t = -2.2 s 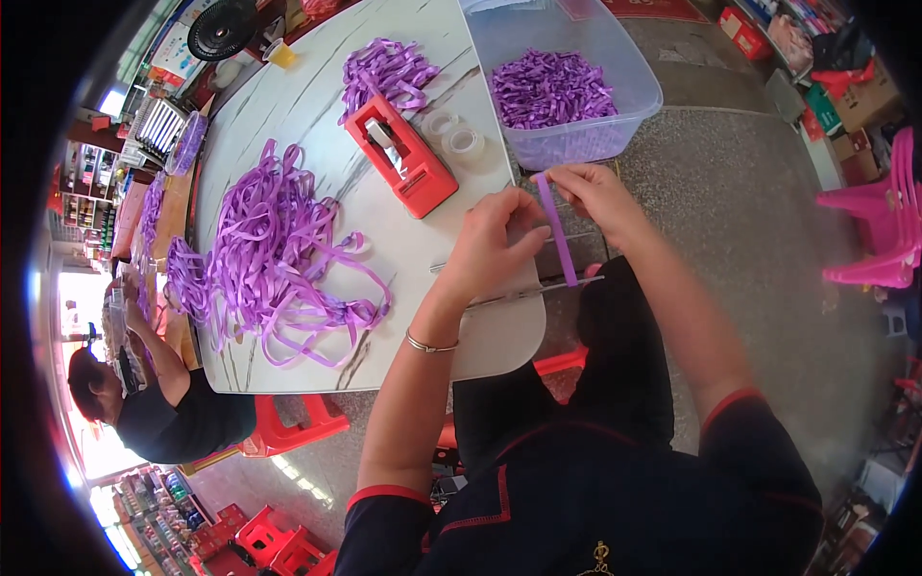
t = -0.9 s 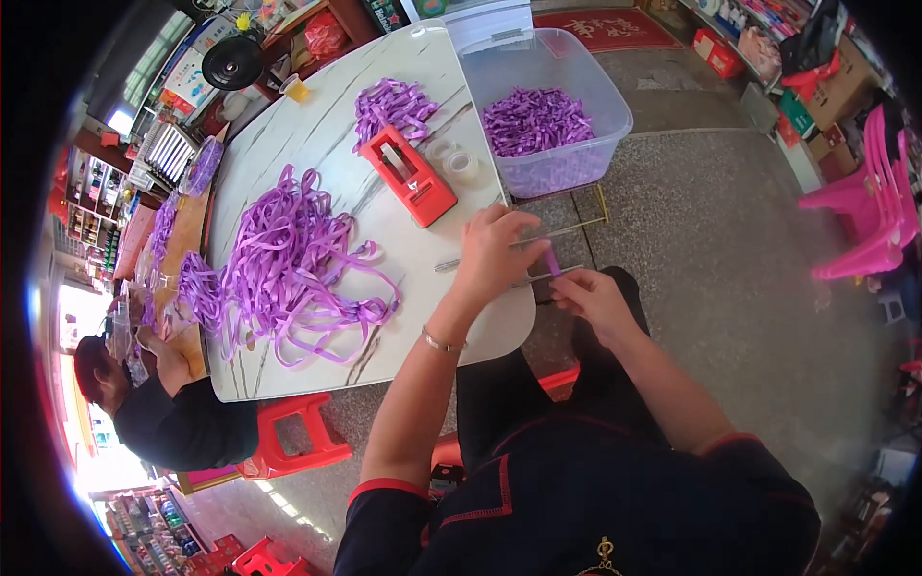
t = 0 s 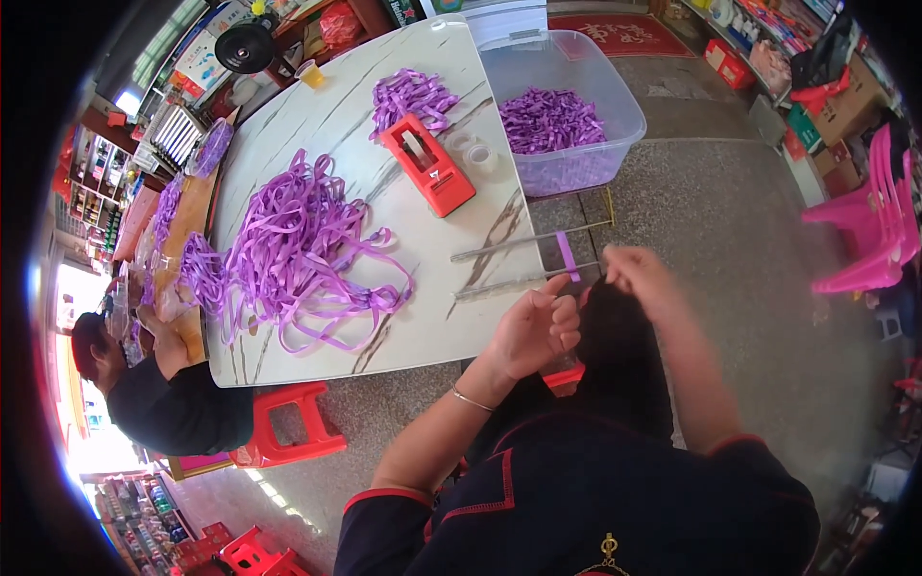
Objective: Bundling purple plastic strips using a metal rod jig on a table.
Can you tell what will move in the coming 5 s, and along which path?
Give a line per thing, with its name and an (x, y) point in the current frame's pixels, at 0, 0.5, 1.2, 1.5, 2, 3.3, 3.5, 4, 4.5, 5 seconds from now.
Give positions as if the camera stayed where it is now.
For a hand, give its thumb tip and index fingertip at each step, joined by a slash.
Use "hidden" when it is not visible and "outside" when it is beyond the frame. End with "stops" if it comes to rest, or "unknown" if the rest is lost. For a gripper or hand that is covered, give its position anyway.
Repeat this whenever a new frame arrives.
piece of clear tape: hidden (431, 163) (449, 194) (456, 191) (538, 214) (570, 255) hidden hidden hidden hidden
right hand: (603, 249)/(602, 277) (439, 159)/(446, 164) (457, 204)/(464, 210) (465, 199)/(475, 194) (536, 219)/(548, 228) (577, 253)/(602, 236) (591, 230)/(599, 241) (561, 249)/(549, 258) (570, 249)/(565, 255) (590, 234)/(577, 254)

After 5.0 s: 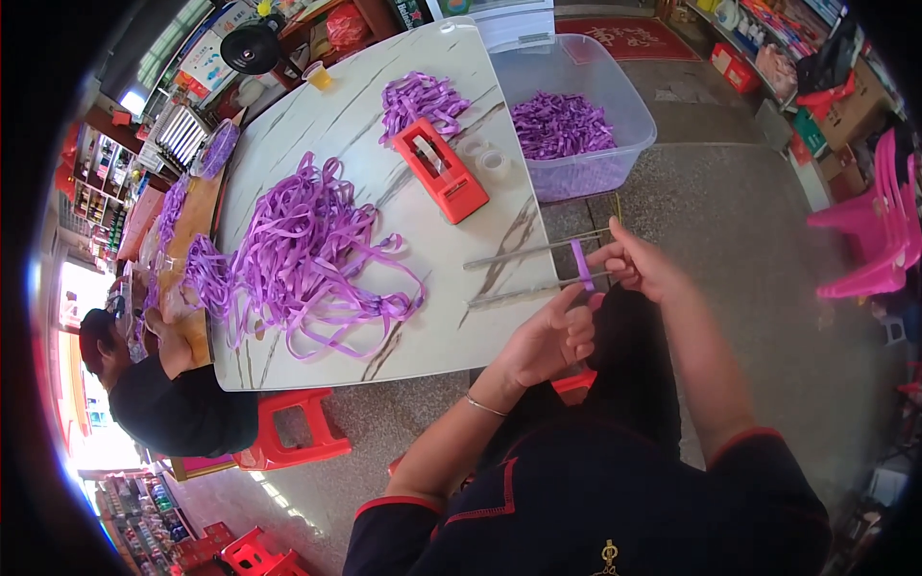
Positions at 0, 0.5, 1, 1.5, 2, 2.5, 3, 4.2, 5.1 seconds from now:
purple plastic strip: (582, 265) (582, 263) (580, 265) (581, 265) (581, 264) (580, 265) (575, 265) (642, 281) (588, 310)
left hand: (570, 319)/(591, 284) (571, 320)/(592, 285) (570, 319)/(592, 283) (571, 321)/(591, 282) (570, 323)/(592, 283) (571, 321)/(591, 282) (567, 324)/(589, 283) (595, 321)/(607, 282) (568, 325)/(571, 300)
right hand: (601, 240)/(588, 260) (588, 258)/(579, 268) (570, 265)/(560, 277) (595, 249)/(601, 269) (579, 257)/(594, 260) (583, 263)/(584, 270) (560, 269)/(553, 275) (639, 276)/(623, 256) (594, 323)/(591, 289)

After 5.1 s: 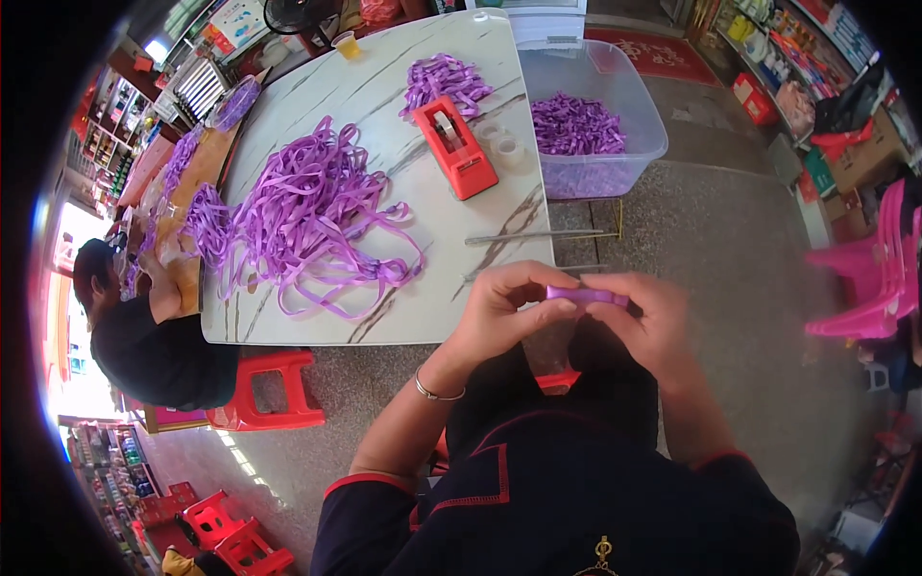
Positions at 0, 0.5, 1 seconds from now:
purple plastic strip: (585, 295) (433, 118) hidden
left hand: (564, 308)/(570, 284) (450, 122)/(455, 119) unknown
right hand: (590, 309)/(591, 274) (657, 233)/(657, 199) (567, 276)/(560, 248)

